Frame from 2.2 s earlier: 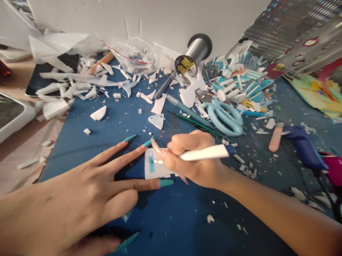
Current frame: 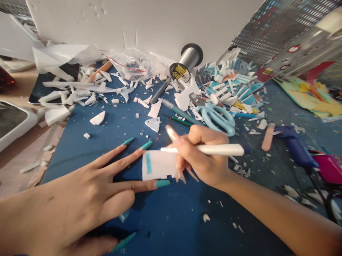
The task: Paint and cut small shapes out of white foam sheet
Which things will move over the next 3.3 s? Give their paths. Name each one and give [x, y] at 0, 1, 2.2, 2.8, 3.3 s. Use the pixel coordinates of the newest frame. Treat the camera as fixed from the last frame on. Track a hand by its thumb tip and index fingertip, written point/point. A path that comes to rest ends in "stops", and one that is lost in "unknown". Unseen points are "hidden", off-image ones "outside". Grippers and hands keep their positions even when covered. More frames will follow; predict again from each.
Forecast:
white paint marker with dark blue end: [206, 149] [187, 126] [198, 146] [196, 166] [195, 171]
small triangular foam piece with a dot: [153, 124] [150, 132] [134, 168] stops
right hand: [171, 137]/[195, 157] [154, 144]/[164, 123] [178, 133]/[176, 144] [156, 163]/[193, 173] [153, 166]/[191, 176]

